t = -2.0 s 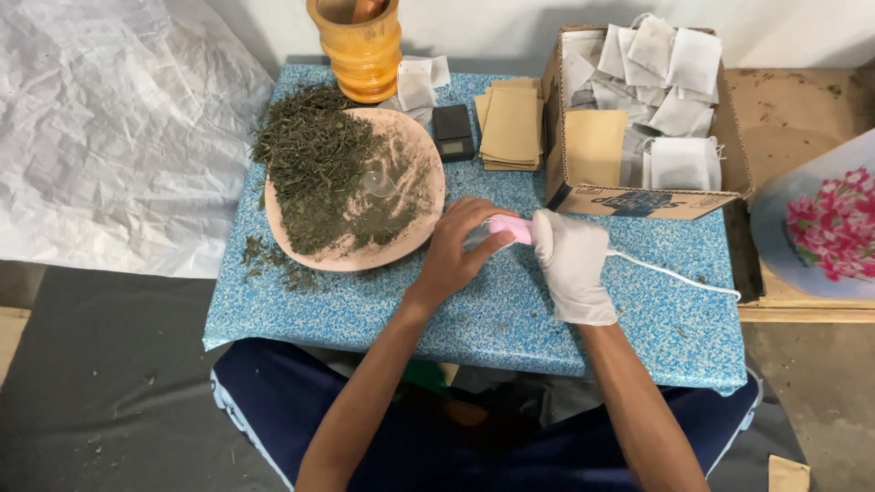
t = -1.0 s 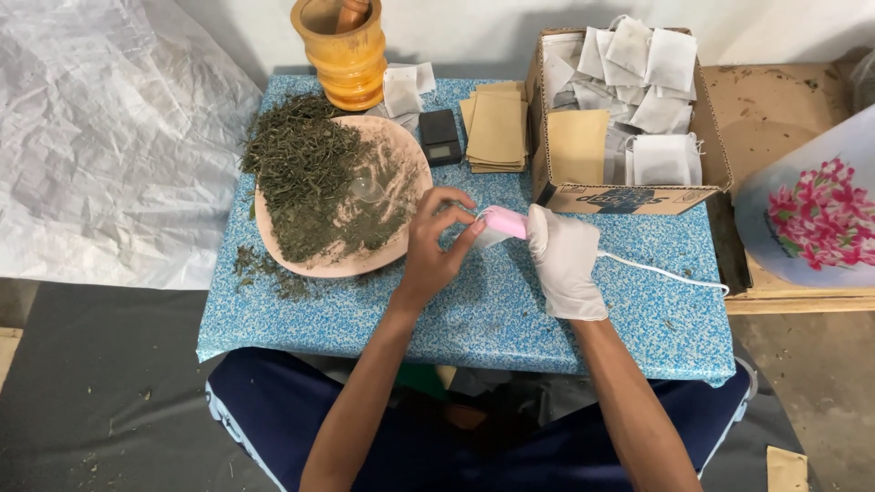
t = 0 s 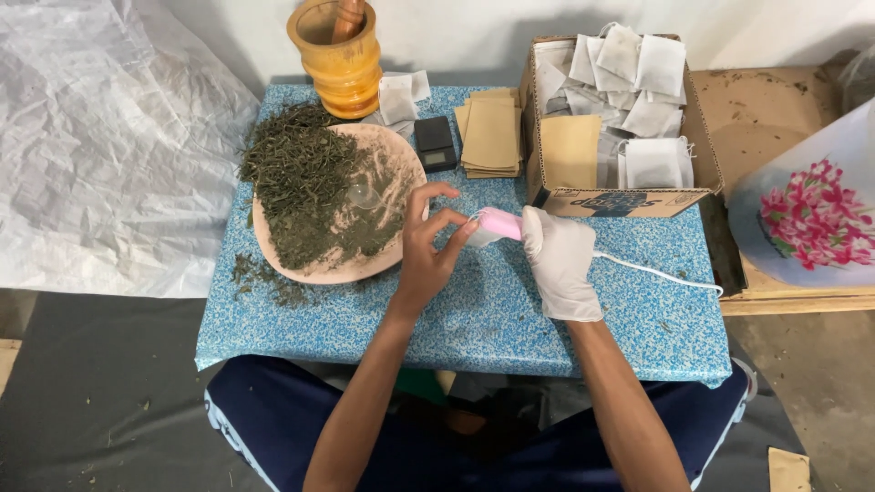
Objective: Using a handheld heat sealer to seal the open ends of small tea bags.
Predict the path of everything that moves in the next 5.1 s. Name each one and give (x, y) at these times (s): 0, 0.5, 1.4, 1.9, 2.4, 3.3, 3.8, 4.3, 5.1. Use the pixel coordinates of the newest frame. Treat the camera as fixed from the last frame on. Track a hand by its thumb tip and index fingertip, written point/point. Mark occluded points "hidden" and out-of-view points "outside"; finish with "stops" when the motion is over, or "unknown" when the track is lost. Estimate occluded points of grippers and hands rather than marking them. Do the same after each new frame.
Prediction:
pink handheld heat sealer: (511, 225) (512, 226) (512, 224) (514, 224) (516, 225) (520, 225) (529, 216) (523, 217) (516, 224)
white tea bag: (483, 235) (481, 233) (477, 228) (472, 224) (468, 221) (465, 219) (448, 215) (458, 218) (468, 225)
left hand: (475, 220)/(469, 231) (472, 217)/(467, 228) (468, 214)/(463, 228) (462, 212)/(456, 226) (455, 209)/(449, 224) (448, 205)/(445, 218) (430, 203)/(435, 214) (441, 203)/(445, 212) (455, 211)/(455, 218)
right hand: (522, 216)/(533, 238) (526, 214)/(532, 238) (525, 213)/(534, 236) (526, 212)/(536, 237) (525, 212)/(536, 237) (530, 211)/(539, 236) (505, 228)/(532, 214) (495, 232)/(526, 210) (489, 239)/(514, 219)

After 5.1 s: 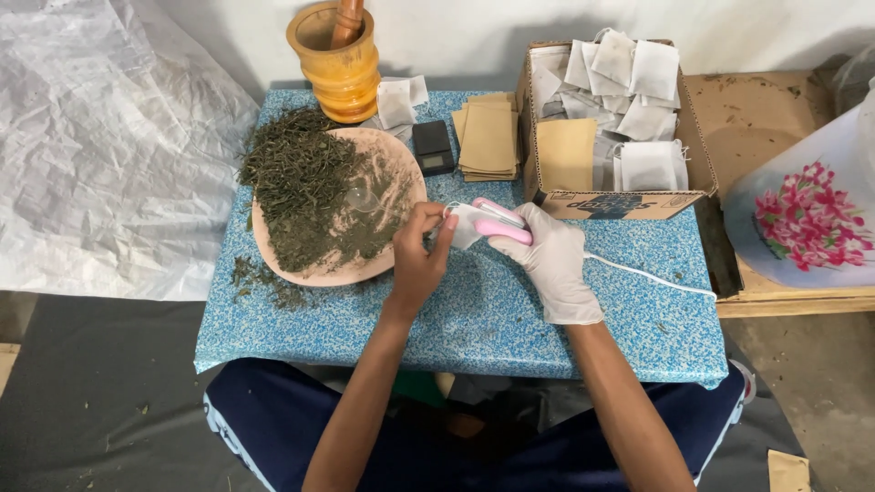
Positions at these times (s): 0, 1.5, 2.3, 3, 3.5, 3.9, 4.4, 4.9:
pink handheld heat sealer: (514, 227) (508, 232) (509, 231) (501, 237) (497, 237) (501, 239) (507, 237) (507, 235)
white tea bag: (466, 228) (469, 236) (472, 241) (455, 243) (456, 245) (458, 245) (469, 244) (482, 247)
left hand: (454, 214)/(454, 221) (466, 224)/(462, 228) (468, 224)/(466, 225) (481, 238)/(481, 225) (488, 241)/(487, 228) (490, 244)/(487, 230) (471, 236)/(476, 225) (478, 233)/(472, 242)
right hand: (487, 241)/(512, 222) (479, 244)/(498, 217) (480, 243)/(498, 220) (482, 247)/(497, 228) (515, 219)/(521, 239) (520, 225)/(527, 239) (528, 224)/(527, 235) (533, 218)/(526, 235)

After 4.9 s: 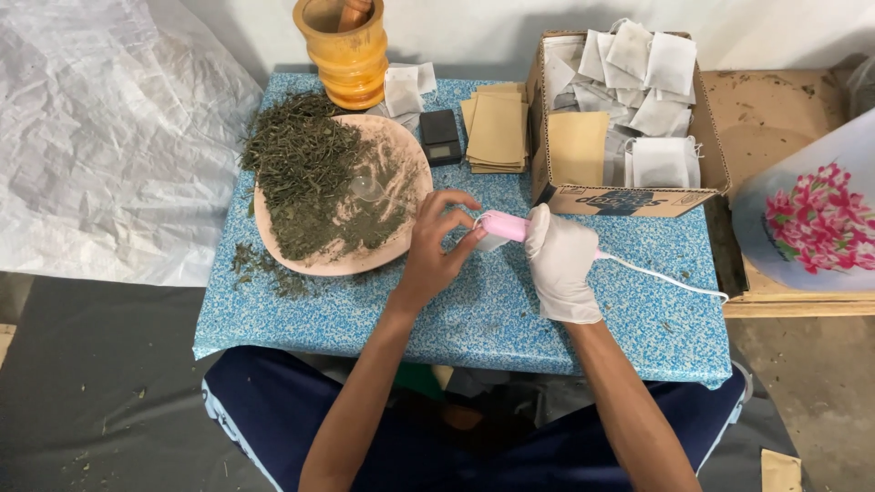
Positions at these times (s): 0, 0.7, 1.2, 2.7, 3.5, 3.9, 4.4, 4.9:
pink handheld heat sealer: (514, 228) (515, 227) (516, 228) (522, 225) (522, 225) (525, 223) (549, 215) (537, 223)
white tea bag: (489, 239) (489, 237) (485, 233) (478, 225) (473, 220) (472, 219) (455, 205) (473, 224)
left hand: (486, 225)/(479, 235) (487, 226)/(472, 236) (484, 224)/(471, 234) (471, 214)/(459, 226) (463, 211)/(455, 223) (460, 208)/(448, 224) (440, 207)/(428, 227) (467, 220)/(464, 228)
right hand: (541, 212)/(533, 229) (542, 209)/(532, 228) (543, 207)/(531, 228) (552, 207)/(538, 224) (549, 210)/(541, 222) (554, 209)/(544, 223) (576, 203)/(561, 220) (496, 244)/(529, 207)

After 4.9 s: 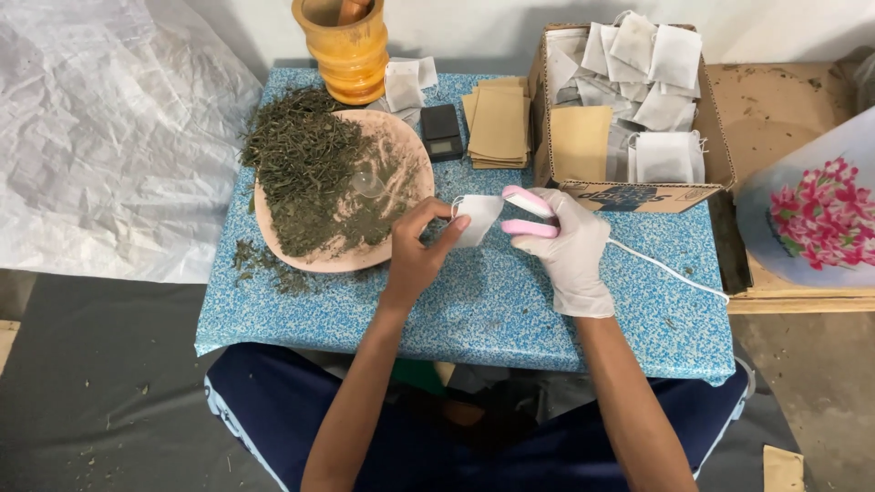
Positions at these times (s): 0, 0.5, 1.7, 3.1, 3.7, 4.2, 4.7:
pink handheld heat sealer: (539, 219) (522, 223) (517, 227) (512, 226) stops
white tea bag: (474, 220) (484, 225) (480, 242) (477, 241) (475, 238) stops
left hand: (468, 216)/(465, 224) (478, 227)/(482, 225) (481, 228)/(481, 225) (480, 228)/(479, 227) (477, 221)/(467, 229) stops
right hand: (497, 241)/(531, 203) (486, 247)/(512, 203) (485, 242)/(514, 230) stops

